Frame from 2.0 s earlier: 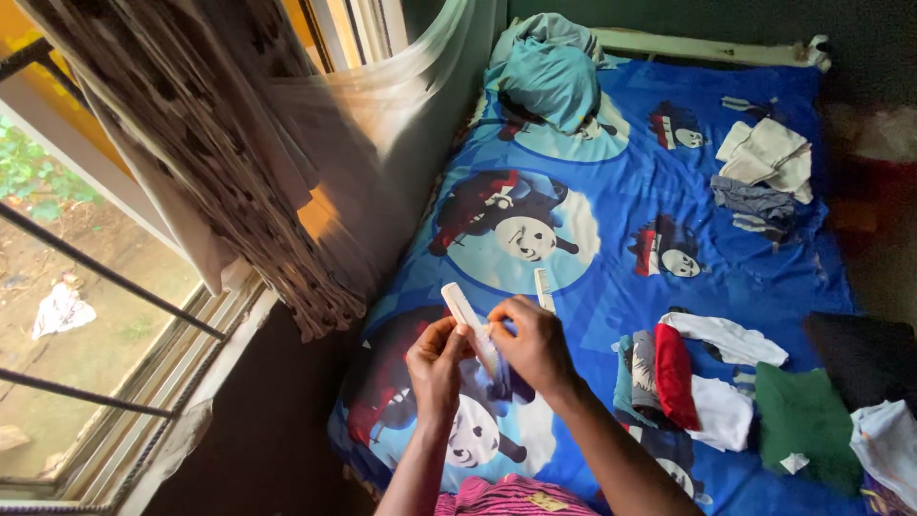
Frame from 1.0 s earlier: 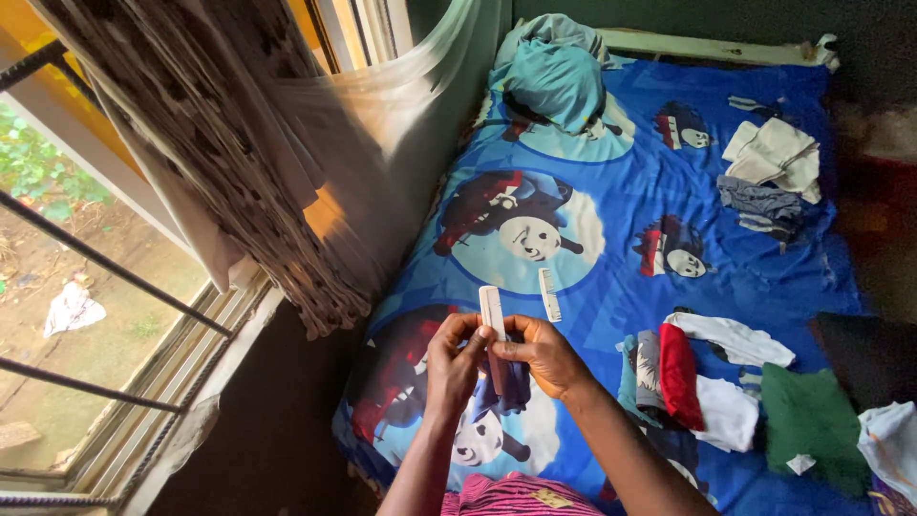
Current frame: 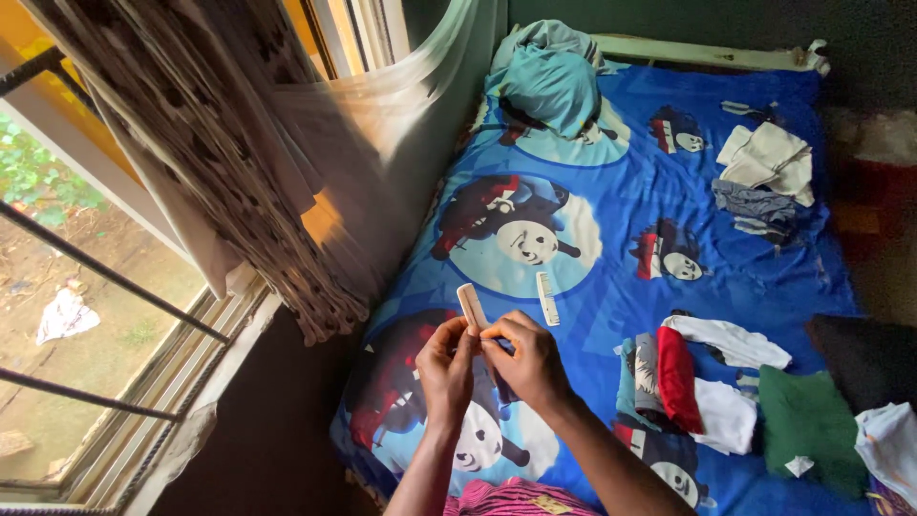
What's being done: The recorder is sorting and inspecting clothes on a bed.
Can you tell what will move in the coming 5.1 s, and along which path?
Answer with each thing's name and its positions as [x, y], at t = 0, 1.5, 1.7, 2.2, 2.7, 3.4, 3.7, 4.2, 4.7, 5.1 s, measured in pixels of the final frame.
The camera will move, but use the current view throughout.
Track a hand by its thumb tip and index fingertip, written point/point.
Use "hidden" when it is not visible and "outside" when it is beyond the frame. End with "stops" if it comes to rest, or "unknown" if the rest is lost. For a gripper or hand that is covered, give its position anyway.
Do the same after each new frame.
pale pink comb: [477, 324] [484, 319] [454, 326] [460, 320] [450, 330] [452, 313] [460, 305] [457, 319] [449, 310] [457, 321]
blue cloth with tan trim: [500, 376] [496, 368] [508, 360] [489, 360] [495, 364] [501, 360] [479, 362] [508, 375] [477, 372] [519, 390]
left hand: [471, 327]/[472, 320] [478, 341]/[477, 328] [448, 329]/[448, 321] [477, 340]/[473, 327] [484, 346]/[485, 332] [439, 314]/[442, 305] [450, 310]/[453, 302] [448, 318]/[443, 309] [437, 311]/[433, 306] [439, 307]/[443, 308]
right hand: [487, 339]/[490, 333] [498, 327]/[493, 304] [526, 323]/[520, 300] [479, 321]/[475, 306] [490, 314]/[495, 290] [493, 319]/[495, 308] [476, 340]/[478, 307] [518, 306]/[515, 297] [478, 354]/[472, 322] [501, 330]/[497, 332]

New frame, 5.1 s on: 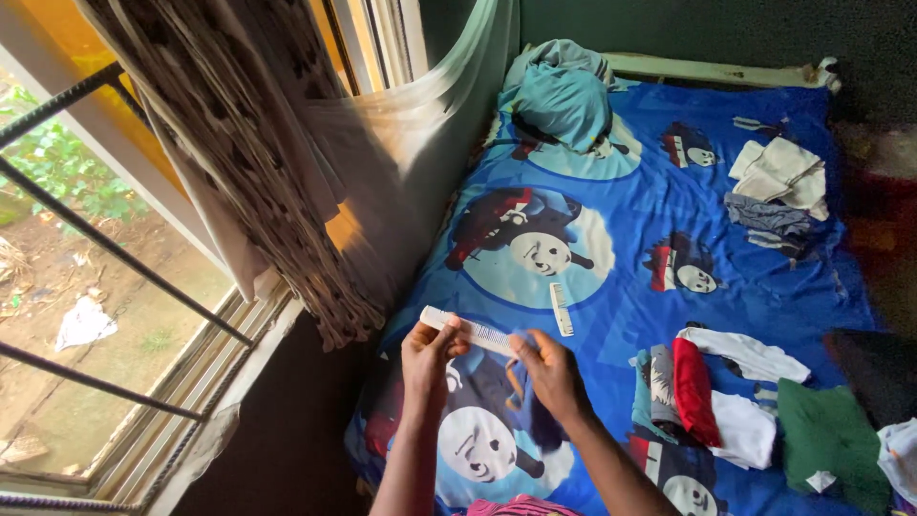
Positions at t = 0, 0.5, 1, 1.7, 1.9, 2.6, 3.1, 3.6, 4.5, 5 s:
pale pink comb: [470, 334] [469, 330] [469, 335] [474, 343] [473, 332] [496, 327] [473, 343] [485, 355] [476, 317] [475, 327]
blue cloth with tan trim: [532, 404] [488, 384] [488, 387] [521, 388] [526, 396] [513, 391] [523, 380] [525, 374] [506, 405] [527, 421]
left hand: [453, 320]/[456, 321] [453, 326]/[461, 320] [456, 331]/[466, 327] [467, 334]/[473, 334] [482, 335]/[485, 340] [487, 341]/[496, 347] [466, 333]/[482, 331] [493, 352]/[504, 338] [493, 344]/[500, 339] [477, 339]/[482, 329]
right hand: [513, 344]/[509, 346] [487, 337]/[490, 328] [487, 338]/[489, 331] [509, 322]/[512, 314] [498, 341]/[489, 339] [500, 343]/[498, 335] [523, 333]/[521, 325] [522, 332]/[522, 321] [523, 343]/[519, 339] [524, 367]/[521, 359]

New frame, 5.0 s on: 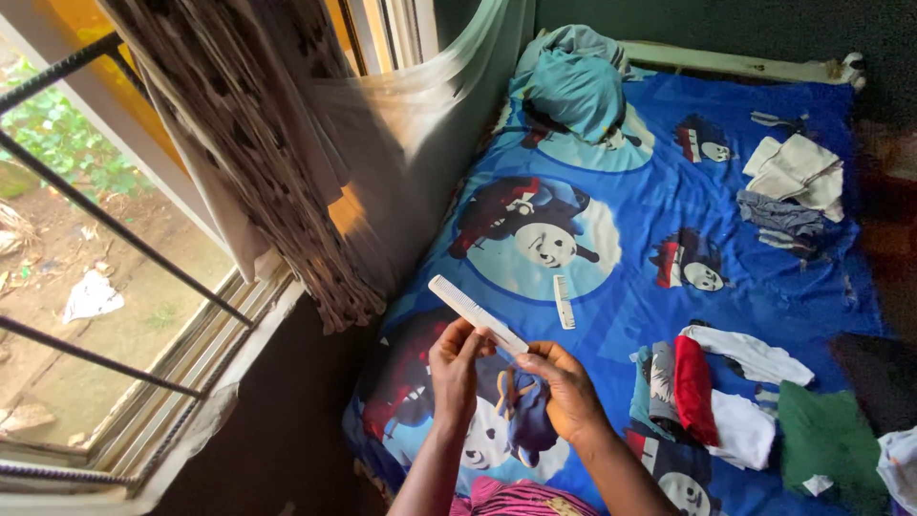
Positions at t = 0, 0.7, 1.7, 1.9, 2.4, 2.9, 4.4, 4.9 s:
blue cloth with tan trim: [527, 413] [506, 394] [504, 395] [511, 396] [518, 385] [513, 405] [503, 397] [524, 381]
right hand: [527, 359]/[524, 351] [500, 345]/[497, 334] [493, 342]/[494, 331] [499, 337]/[502, 325] [508, 329]/[511, 319] [496, 339]/[496, 328] [497, 342]/[501, 331] [518, 331]/[521, 320]

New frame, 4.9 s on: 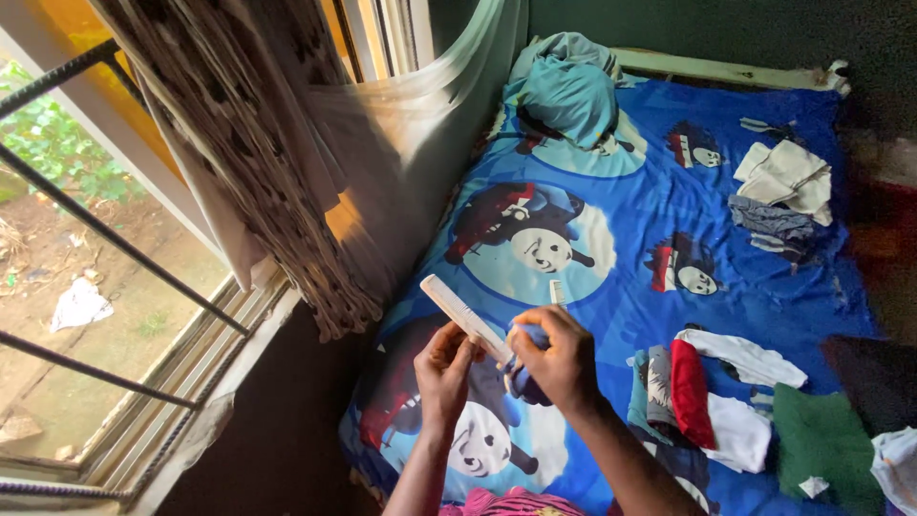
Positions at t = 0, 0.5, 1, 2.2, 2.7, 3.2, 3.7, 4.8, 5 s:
pale pink comb: [466, 318] [473, 321] [477, 314] [471, 317] [474, 311] [484, 310] [479, 311] [464, 308] [476, 310]
blue cloth with tan trim: [524, 381] [509, 397] [555, 430] [533, 391] [498, 393] [505, 414] [499, 400] [489, 403] [509, 402]
left hand: [472, 338]/[471, 322] [475, 340]/[475, 323] [482, 339]/[481, 316] [475, 335]/[473, 319] [480, 338]/[480, 321] [492, 345]/[495, 331] [483, 340]/[489, 328] [468, 332]/[473, 320] [483, 345]/[487, 332]
right hand: [518, 332]/[521, 321] [515, 328]/[517, 320] [500, 342]/[504, 336] [523, 326]/[520, 332] [503, 357]/[492, 343] [504, 341]/[498, 327] [502, 348]/[496, 337] [494, 349]/[487, 340] [498, 340]/[493, 331]

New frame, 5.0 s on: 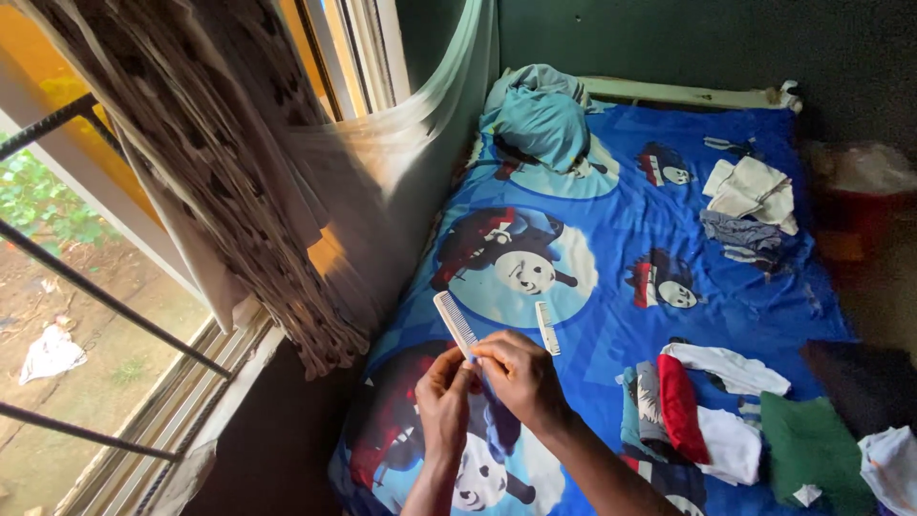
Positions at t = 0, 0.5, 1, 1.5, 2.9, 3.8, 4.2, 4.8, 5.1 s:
pale pink comb: [460, 330] [446, 330] [444, 330] [454, 330] [450, 332] [449, 329] [446, 332] [447, 332] [444, 340]
blue cloth with tan trim: [499, 419] [486, 427] [496, 436] [495, 427] [489, 421] [538, 437] [505, 426] [527, 439] [529, 404]
left hand: [470, 364]/[473, 351] [452, 355]/[456, 344] [451, 356]/[454, 344] [462, 359]/[466, 347] [466, 355]/[466, 342] [461, 354]/[460, 340] [456, 356]/[457, 342] [457, 356]/[457, 342] [449, 357]/[452, 345]
right hand: [483, 357]/[478, 349] [481, 374]/[474, 366] [477, 374]/[471, 365] [478, 364]/[469, 356] [488, 348]/[487, 336] [480, 355]/[483, 353] [476, 356]/[482, 356] [480, 361]/[485, 360] [516, 321]/[521, 318]

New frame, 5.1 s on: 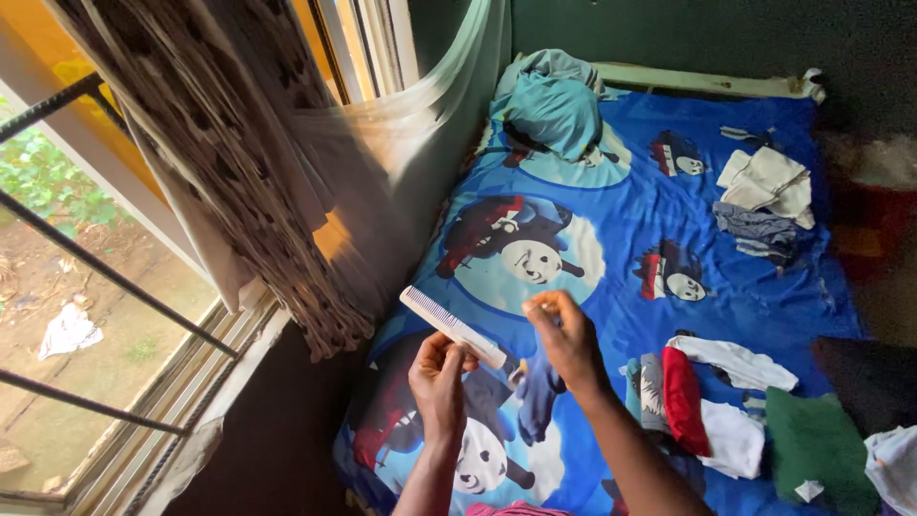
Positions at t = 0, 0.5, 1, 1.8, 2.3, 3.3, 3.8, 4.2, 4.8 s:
pale pink comb: [453, 327] [449, 325] [463, 314] [445, 328] [458, 334] [464, 324] [466, 329] [466, 353] [458, 342]
blue cloth with tan trim: [537, 393] [490, 407] [493, 373] [516, 423] [477, 377] [515, 368] [497, 421] [512, 403] [490, 398]
left hand: [458, 344]/[461, 332] [458, 348]/[466, 341] [474, 345]/[476, 330] [437, 330]/[457, 335] [466, 349]/[480, 345] [469, 337]/[482, 340] [461, 334]/[474, 327] [463, 348]/[467, 333] [453, 342]/[467, 338]
right hand: [526, 309]/[531, 307] [486, 359]/[477, 346] [489, 337]/[486, 316] [513, 382]/[494, 370] [487, 376]/[476, 347] [524, 328]/[517, 304] [491, 382]/[493, 368] [504, 396]/[519, 382] [506, 378]/[492, 362]

